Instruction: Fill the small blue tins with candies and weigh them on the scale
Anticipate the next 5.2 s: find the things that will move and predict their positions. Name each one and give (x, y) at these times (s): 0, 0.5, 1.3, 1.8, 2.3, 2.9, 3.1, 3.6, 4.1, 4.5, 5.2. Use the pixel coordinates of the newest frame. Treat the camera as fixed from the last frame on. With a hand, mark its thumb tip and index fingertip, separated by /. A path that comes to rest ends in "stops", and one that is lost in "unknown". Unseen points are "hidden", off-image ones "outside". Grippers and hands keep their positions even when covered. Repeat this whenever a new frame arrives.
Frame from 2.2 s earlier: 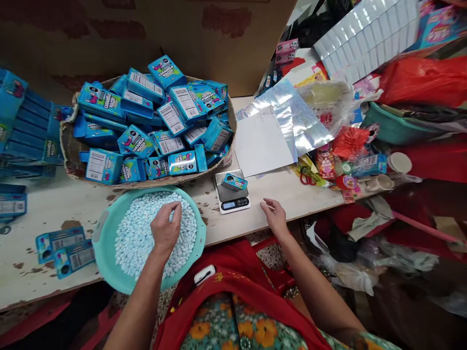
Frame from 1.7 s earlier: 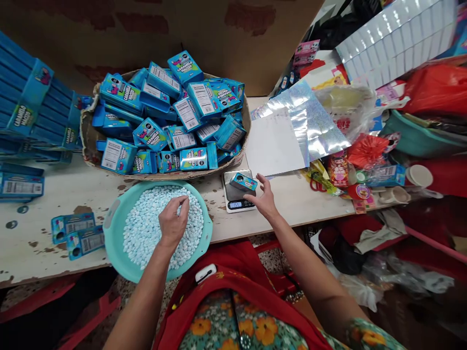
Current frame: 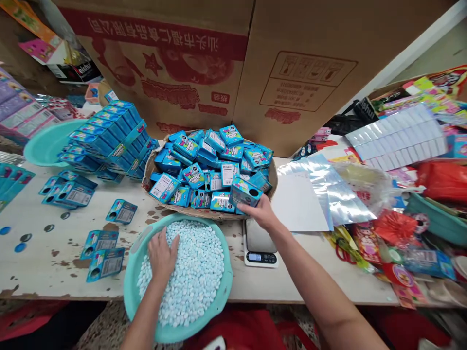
small blue candy tin: (245, 193) (252, 248) (221, 263) (203, 266) (204, 261) (199, 257) (198, 259) (218, 263) (243, 269) (200, 259) (196, 257)
left hand: (178, 236)/(167, 227) (199, 239)/(196, 238) (177, 238)/(179, 243) (174, 241)/(177, 248) (179, 236)/(178, 243) (174, 235)/(176, 242) (168, 236)/(173, 238) (172, 234)/(177, 234) (193, 254)/(192, 251) (165, 249)/(166, 251) (154, 230)/(165, 239)
right hand: (239, 203)/(239, 187) (278, 240)/(237, 230) (214, 280)/(220, 259) (193, 280)/(198, 263) (194, 274)/(198, 259) (189, 271)/(194, 257) (187, 271)/(193, 256) (207, 278)/(213, 261) (224, 287)/(235, 266) (191, 275)/(195, 259) (187, 271)/(188, 259)

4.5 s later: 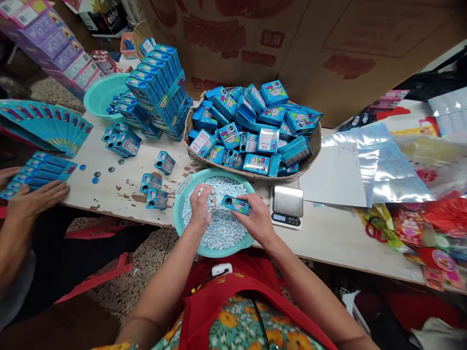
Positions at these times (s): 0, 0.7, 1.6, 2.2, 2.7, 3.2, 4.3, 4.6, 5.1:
small blue candy tin: (236, 204) (232, 202) (234, 204) (229, 203) (299, 201) stops
small blue candy tin: (248, 143) (248, 143) (248, 143) (248, 143) (248, 143) (258, 162) (252, 211) (233, 209) (234, 204)
left hand: (213, 187)/(212, 191) (208, 167)/(215, 178) (225, 174)/(226, 187) (214, 171)/(214, 183) (251, 156)/(244, 146) (272, 166)/(267, 151) (226, 185)/(222, 190) (221, 178)/(218, 185) (224, 173)/(222, 179)
right hand: (234, 210)/(237, 199) (230, 206)/(232, 198) (233, 210)/(236, 200) (233, 211)/(237, 199) (305, 201)/(311, 196) (310, 216)/(325, 198) (252, 219)/(258, 208) (230, 214)/(233, 203) (231, 210)/(235, 199)

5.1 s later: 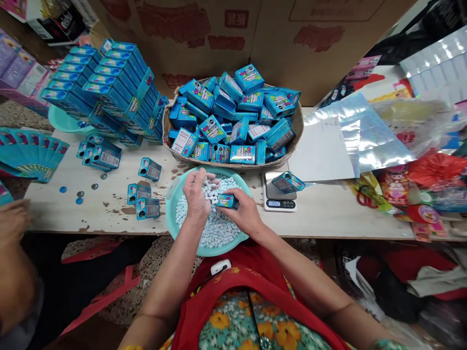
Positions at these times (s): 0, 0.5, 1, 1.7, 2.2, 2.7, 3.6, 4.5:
small blue candy tin: (224, 200) (230, 200) (228, 203) (235, 203) (237, 194) (226, 203) (228, 207) (222, 205)
left hand: (204, 170)/(204, 177) (208, 169)/(211, 179) (213, 171)/(217, 175) (209, 172)/(210, 175) (220, 193)/(218, 193) (198, 180)/(200, 183) (203, 184)/(204, 189) (207, 184)/(208, 192)
right hand: (220, 208)/(223, 195) (224, 205)/(228, 193) (226, 208)/(230, 195) (234, 209)/(238, 195) (235, 202)/(240, 189) (220, 210)/(223, 198) (220, 221)/(223, 205) (218, 220)/(220, 206)

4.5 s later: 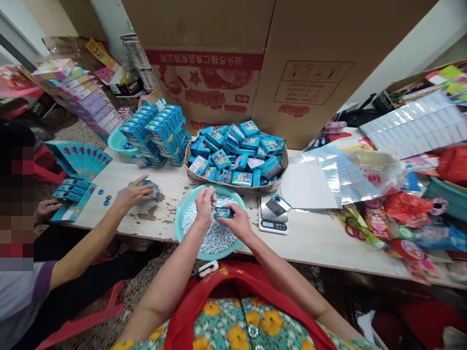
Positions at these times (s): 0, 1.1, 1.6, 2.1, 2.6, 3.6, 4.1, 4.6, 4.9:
small blue candy tin: (277, 205) (277, 205) (271, 192) (165, 196) stops
small blue candy tin: (223, 212) (274, 230) (288, 214) (278, 205) (278, 205) (245, 202) (239, 200) (234, 195) (173, 180)
left hand: (214, 188)/(214, 195) (232, 200)/(232, 199) (274, 195)/(272, 186) (172, 195)/(162, 193) (229, 206)/(228, 203) (229, 188)/(237, 189) (227, 191)/(230, 191) (235, 197)/(234, 186) (180, 181)/(170, 175)
right hand: (218, 218)/(221, 209) (276, 232)/(279, 223) (289, 213)/(294, 209) (307, 220)/(309, 219) (306, 230)/(307, 230) (247, 202)/(247, 195) (239, 201)/(240, 194) (247, 190)/(248, 181) (268, 169)/(273, 156)

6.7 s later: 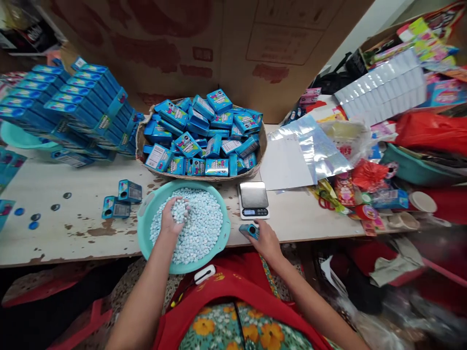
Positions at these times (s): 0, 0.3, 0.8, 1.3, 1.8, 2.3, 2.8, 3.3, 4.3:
small blue candy tin: (250, 230) (260, 220) (199, 215) (196, 213) (198, 214) (197, 213) (199, 211) (203, 210) (207, 212)
left hand: (179, 198)/(183, 198) (177, 197)/(182, 197) (167, 190)/(174, 195) (172, 188)/(174, 194) (173, 190)/(175, 194) (173, 192)/(177, 193) (182, 191)/(187, 194) (179, 189)/(184, 190) (174, 200)/(177, 205)
right hand: (248, 232)/(252, 224) (256, 225)/(264, 218) (195, 222)/(198, 210) (192, 222)/(195, 208) (191, 222)/(195, 208) (190, 221)/(194, 208) (195, 218)/(196, 206) (198, 218)/(201, 206) (204, 219)/(207, 208)

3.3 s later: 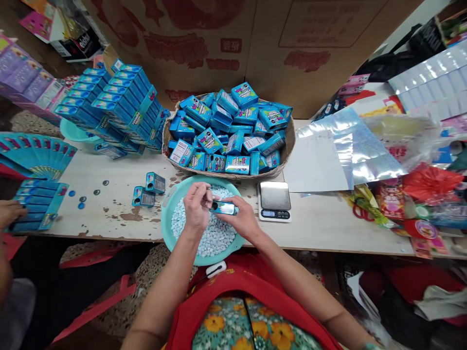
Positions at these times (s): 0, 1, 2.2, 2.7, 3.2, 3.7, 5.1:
small blue candy tin: (224, 207) (229, 210) (219, 212) (217, 208) (217, 207) (286, 194) (284, 190)
small blue candy tin: (182, 153) (182, 153) (182, 153) (182, 153) (182, 153) (182, 153) (226, 225)
left hand: (203, 185)/(208, 187) (197, 195)/(199, 200) (197, 185)/(200, 191) (202, 180)/(202, 188) (198, 180)/(203, 187) (213, 180)/(213, 174) (218, 202)/(210, 200)
right hand: (219, 215)/(223, 203) (225, 217)/(229, 206) (212, 219)/(215, 205) (213, 215)/(216, 202) (212, 215)/(215, 201) (283, 196)/(289, 190) (233, 238)/(234, 225)

